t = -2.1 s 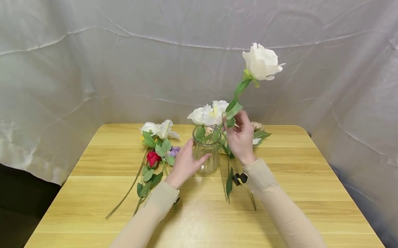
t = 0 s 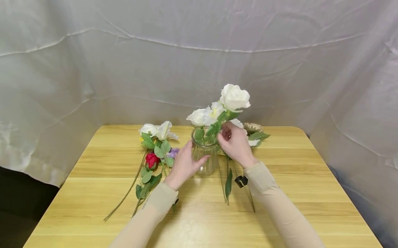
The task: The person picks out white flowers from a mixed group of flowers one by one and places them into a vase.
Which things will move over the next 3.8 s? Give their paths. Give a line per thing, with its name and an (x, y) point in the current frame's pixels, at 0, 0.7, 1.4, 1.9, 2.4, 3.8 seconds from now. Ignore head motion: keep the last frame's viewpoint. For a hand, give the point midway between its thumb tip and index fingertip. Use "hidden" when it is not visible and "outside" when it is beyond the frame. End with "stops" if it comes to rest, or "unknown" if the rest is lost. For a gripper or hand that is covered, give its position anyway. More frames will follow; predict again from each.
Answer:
large white rose with leafy stem: (228, 112) (223, 118) stops
right hand: (221, 133) (222, 129) (216, 130) (220, 131) (220, 132) (254, 148)

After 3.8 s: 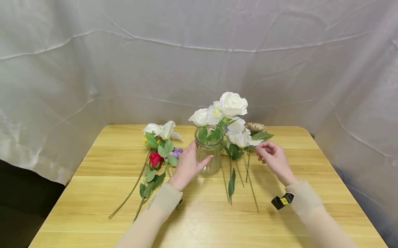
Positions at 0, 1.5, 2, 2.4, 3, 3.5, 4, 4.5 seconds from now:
white iris with long stem: (244, 145) (245, 145) (245, 143) (245, 141) (260, 135) (271, 121) (279, 114) (290, 98)
right hand: (257, 148) (252, 167) (247, 161) (248, 159) (256, 155) (263, 145) (264, 138) (265, 124)

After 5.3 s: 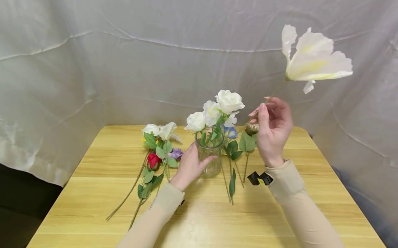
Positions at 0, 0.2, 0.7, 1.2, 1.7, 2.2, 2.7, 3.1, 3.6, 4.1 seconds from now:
white iris with long stem: (291, 76) (293, 77) (265, 91) (255, 100) (244, 107) (240, 113) (239, 117) (238, 121) (240, 131) (240, 127)
right hand: (264, 102) (263, 102) (245, 114) (238, 120) (232, 127) (227, 132) (226, 133) stops

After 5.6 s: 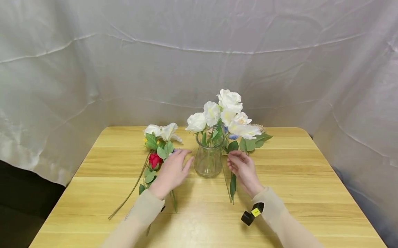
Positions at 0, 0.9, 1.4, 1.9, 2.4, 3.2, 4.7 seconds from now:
left hand: (194, 154) (164, 161) (171, 163) (175, 165) (175, 166) (173, 163) (176, 155)
right hand: (230, 154) (223, 149) (216, 149) (212, 149) (213, 151) stops

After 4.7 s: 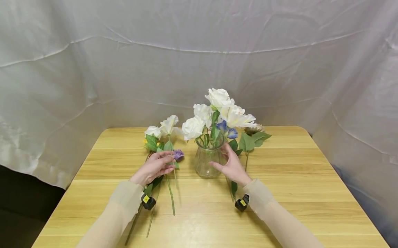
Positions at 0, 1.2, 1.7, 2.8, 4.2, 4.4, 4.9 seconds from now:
white iris with long stem: (169, 132) (159, 113) (157, 98) (177, 67) (202, 98) (204, 100) (203, 117)
left hand: (175, 155) (171, 144) (172, 135) (196, 111) (208, 128) stops

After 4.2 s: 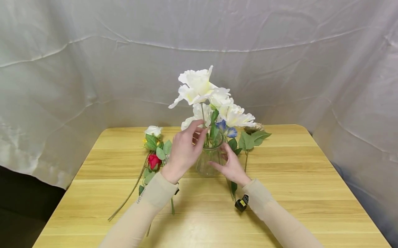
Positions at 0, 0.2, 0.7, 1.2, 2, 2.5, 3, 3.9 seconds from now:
white iris with long stem: (200, 98) (202, 99) (201, 117) (203, 124) (202, 131) (202, 143) stops
left hand: (207, 127) (207, 129) (207, 129) (205, 132) (199, 144) (190, 156) (175, 161) (147, 159)

